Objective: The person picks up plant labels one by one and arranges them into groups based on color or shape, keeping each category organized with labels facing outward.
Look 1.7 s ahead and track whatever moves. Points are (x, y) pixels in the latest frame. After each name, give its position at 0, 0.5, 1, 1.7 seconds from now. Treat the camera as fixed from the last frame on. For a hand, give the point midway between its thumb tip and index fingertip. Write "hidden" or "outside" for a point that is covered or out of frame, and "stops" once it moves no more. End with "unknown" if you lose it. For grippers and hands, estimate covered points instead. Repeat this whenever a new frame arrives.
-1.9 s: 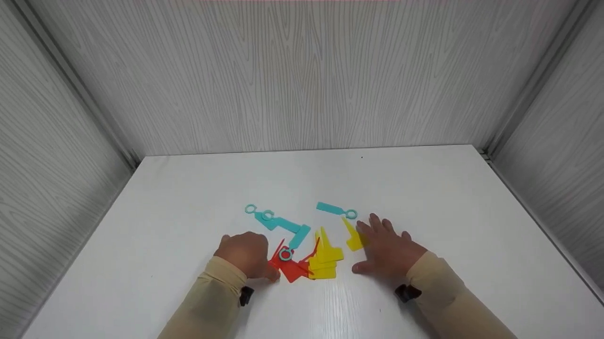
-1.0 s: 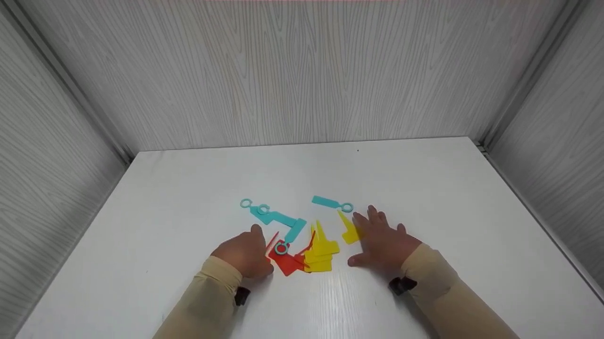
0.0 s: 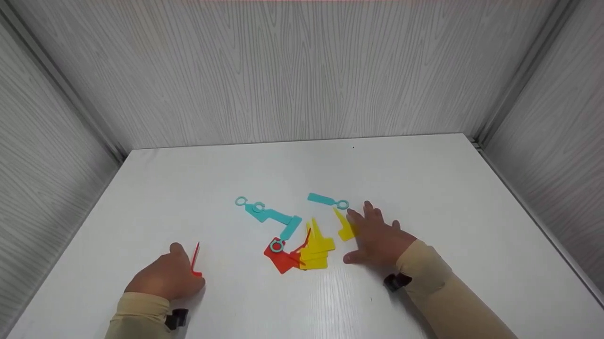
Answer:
red T-shaped plant label: (194, 270) (191, 272) (186, 274) (179, 276)
left hand: (183, 266) (179, 264) (222, 251) (272, 248)

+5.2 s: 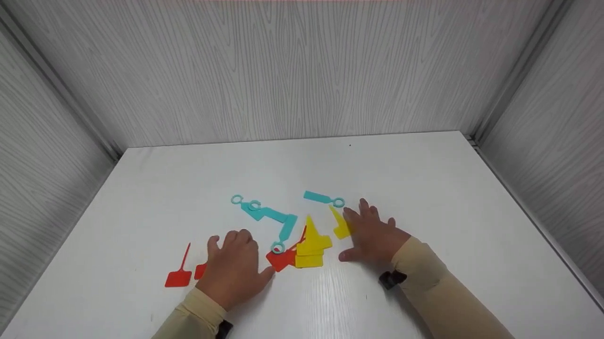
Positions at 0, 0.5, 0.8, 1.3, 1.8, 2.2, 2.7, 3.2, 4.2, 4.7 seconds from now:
red T-shaped plant label: (280, 261) (283, 260) (284, 261) (267, 264) (247, 266) (241, 266) (236, 265) (236, 265) (237, 254) (237, 254)
left hand: (260, 259) (277, 258) (276, 259) (259, 268) (239, 268) (234, 270) (230, 268) (227, 269) (299, 227) (303, 229)

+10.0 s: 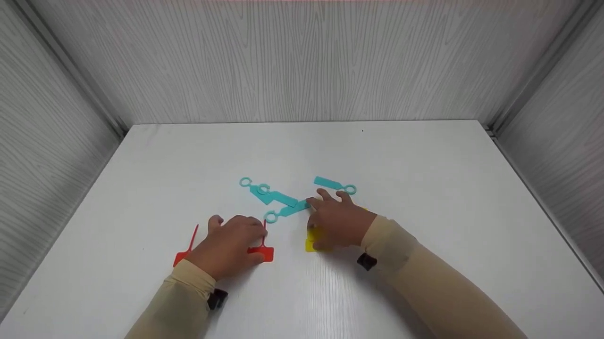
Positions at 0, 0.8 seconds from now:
yellow T-shaped plant label: (318, 231) (334, 229)
yellow T-shaped plant label: (312, 245) (327, 240)
right hand: (309, 234) (332, 229)

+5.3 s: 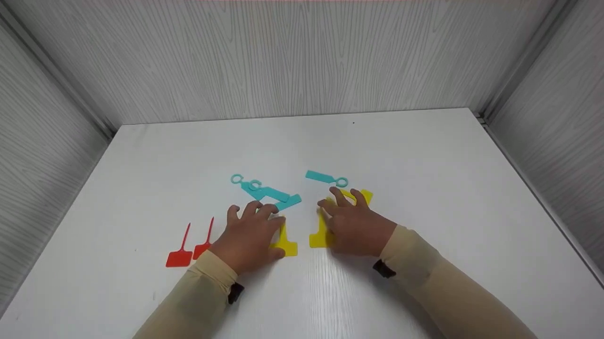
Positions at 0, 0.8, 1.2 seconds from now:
yellow T-shaped plant label: (321, 237) (313, 246) (315, 245)
right hand: (324, 223) (318, 234) (347, 222)

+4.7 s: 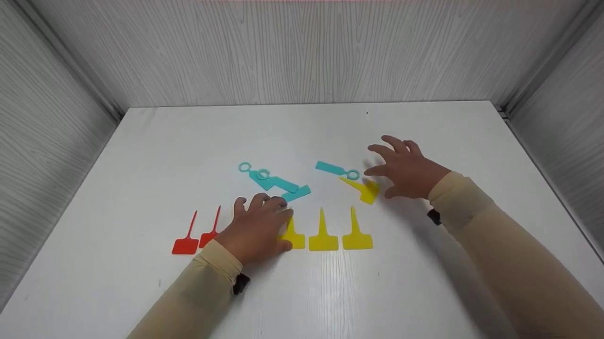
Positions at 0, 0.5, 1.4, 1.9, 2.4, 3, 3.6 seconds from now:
yellow T-shaped plant label: (367, 190) (368, 193) (375, 195) (391, 221) (392, 235) (390, 239) (389, 239)
right hand: (372, 182) (370, 187) (382, 192) (397, 217) (397, 230) (395, 235) (390, 220)

